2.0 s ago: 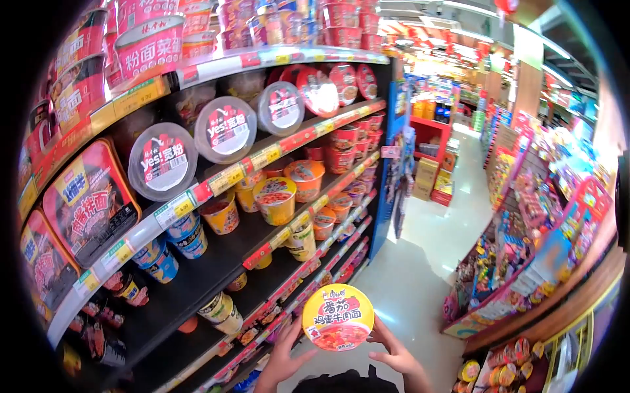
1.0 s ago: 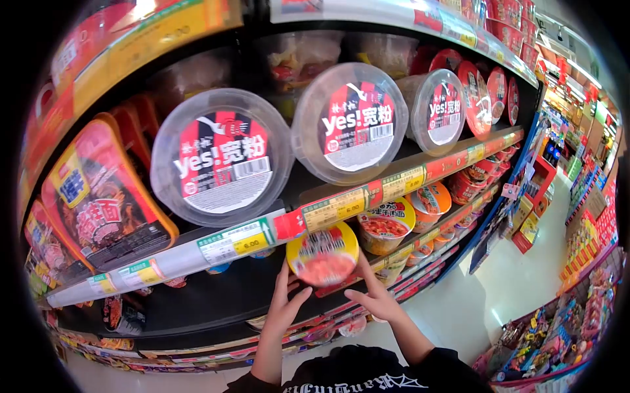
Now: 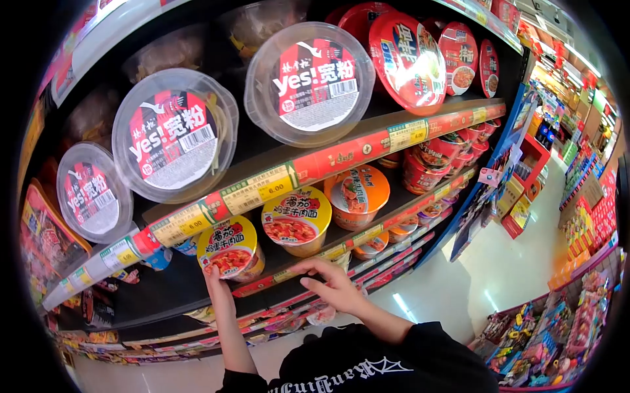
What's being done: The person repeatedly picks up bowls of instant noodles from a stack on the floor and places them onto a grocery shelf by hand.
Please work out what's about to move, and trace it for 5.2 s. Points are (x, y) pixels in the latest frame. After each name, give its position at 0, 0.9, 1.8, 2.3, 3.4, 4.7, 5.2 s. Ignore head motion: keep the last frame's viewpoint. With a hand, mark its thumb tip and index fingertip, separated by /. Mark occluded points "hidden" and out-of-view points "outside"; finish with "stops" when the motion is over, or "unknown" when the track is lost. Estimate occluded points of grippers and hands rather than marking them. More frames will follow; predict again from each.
yellow-lidded tomato instant noodle bowl: (230, 250) (257, 283) (257, 283) hidden hidden hidden hidden
left hand: (212, 263)/(209, 250) outside unknown
right hand: (303, 279)/(295, 266) (311, 341)/(306, 343) unknown

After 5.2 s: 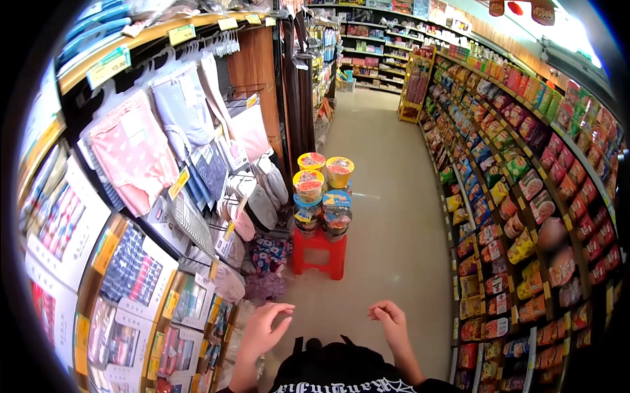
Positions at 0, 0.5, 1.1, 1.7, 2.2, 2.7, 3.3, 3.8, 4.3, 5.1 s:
yellow-lidded tomato instant noodle bowl: (308, 185) (308, 185) (308, 185) (314, 180) (385, 185) (450, 340) outside hidden hidden hidden
left hand: (285, 316)/(288, 304) (308, 240)/(308, 231) (309, 198)/(302, 192) (306, 179)/(304, 176) (365, 180)/(375, 174) (432, 309)/(471, 306) outside unknown
right hand: (377, 306)/(371, 306) (362, 217)/(358, 218) (338, 191)/(337, 189) (325, 179)/(327, 178) (386, 194)/(399, 195) unknown

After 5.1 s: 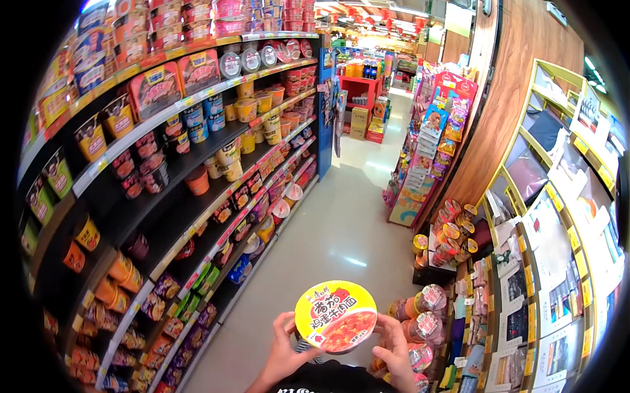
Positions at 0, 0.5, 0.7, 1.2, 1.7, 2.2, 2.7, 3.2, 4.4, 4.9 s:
yellow-lidded tomato instant noodle bowl: (336, 316) (309, 193) (306, 172) (332, 126) (320, 114) (286, 95) (279, 79) (279, 80) hidden hidden
left hand: (326, 350)/(293, 310) (298, 228)/(274, 204) (299, 208)/(271, 185) (326, 157)/(302, 141) (316, 138)/(297, 127) (284, 114)/(268, 107) (280, 95)/(264, 91) (274, 95)/(266, 91) (396, 180)/(398, 181) (404, 221)/(407, 222)
right hand: (368, 349)/(383, 309) (342, 225)/(352, 202) (332, 199)/(340, 180) (353, 144)/(355, 130) (339, 125)/(339, 120) (301, 106)/(301, 100) (292, 89)/(290, 85) (288, 92)/(283, 84) (366, 166)/(367, 166) (371, 214)/(373, 215)

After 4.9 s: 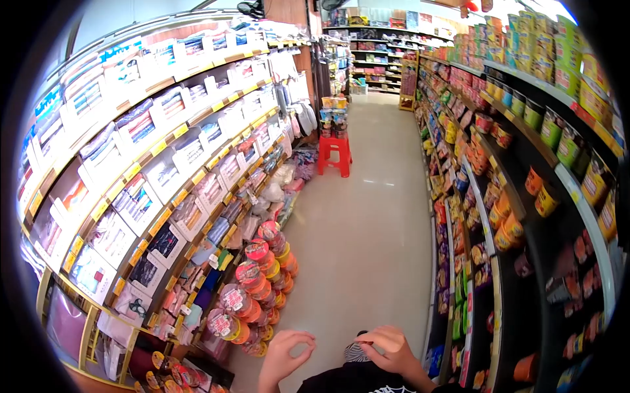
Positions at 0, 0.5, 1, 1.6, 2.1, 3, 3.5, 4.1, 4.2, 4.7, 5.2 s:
left hand: (313, 341)/(311, 336) (351, 250)/(349, 244) (336, 166)/(335, 163) (321, 143)/(324, 140) (348, 118)/(349, 116) (351, 96)/(353, 93) (346, 96)/(347, 94) (357, 86)/(357, 84) (356, 86)/(356, 85) (344, 97)/(342, 101) (349, 98)/(346, 99)
right hand: (363, 342)/(361, 338) (396, 244)/(394, 242) (369, 167)/(368, 165) (351, 143)/(351, 142) (371, 117)/(370, 116) (372, 100)/(372, 100) (365, 99)/(365, 98) (370, 89)/(369, 88) (370, 89)/(370, 88) (357, 95)/(358, 96) (354, 99)/(358, 100)

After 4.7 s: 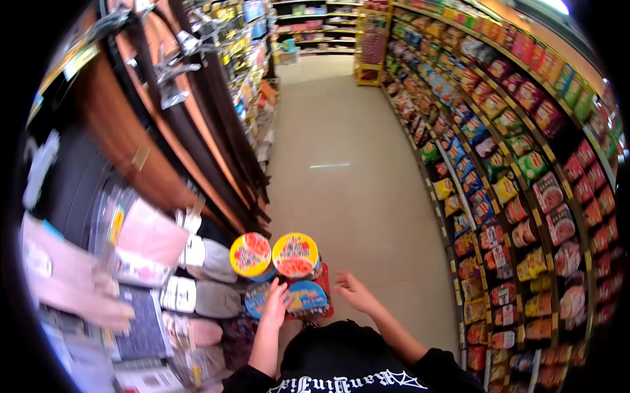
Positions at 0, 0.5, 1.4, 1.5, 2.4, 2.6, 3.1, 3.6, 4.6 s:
yellow-lidded tomato instant noodle bowl: (296, 256) (302, 250) outside outside hidden hidden hidden hidden hidden
left hand: (282, 283)/(277, 276) (298, 272)/(283, 252) outside outside unknown
right hand: (334, 285)/(335, 271) (314, 259)/(324, 242) outside unknown

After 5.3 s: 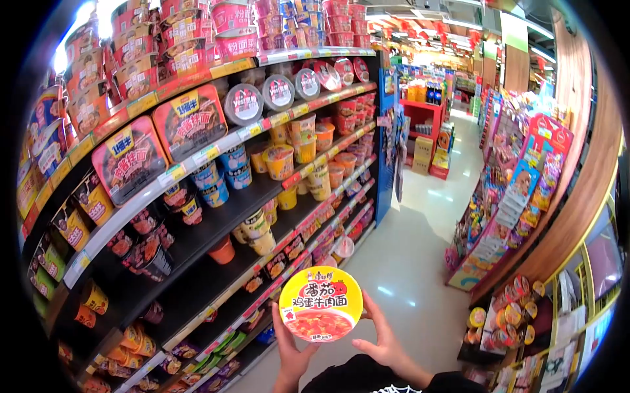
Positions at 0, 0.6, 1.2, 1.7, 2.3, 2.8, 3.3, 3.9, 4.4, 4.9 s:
yellow-lidded tomato instant noodle bowl: (321, 304) (327, 216) (287, 139) (280, 149) (296, 154) (298, 153) hidden hidden hidden hidden
left hand: (323, 338)/(274, 301) (330, 247)/(307, 227) (287, 162)/(267, 151) (274, 155)/(268, 155) (295, 156)/(282, 153) (384, 309)/(369, 326) (484, 348)/(483, 369) outside unknown
right hand: (350, 340)/(364, 292) (340, 246)/(353, 217) (301, 162)/(309, 142) (283, 149)/(279, 148) (298, 154)/(291, 151) (318, 194)/(316, 198) (373, 322)/(371, 327) outside outside unknown

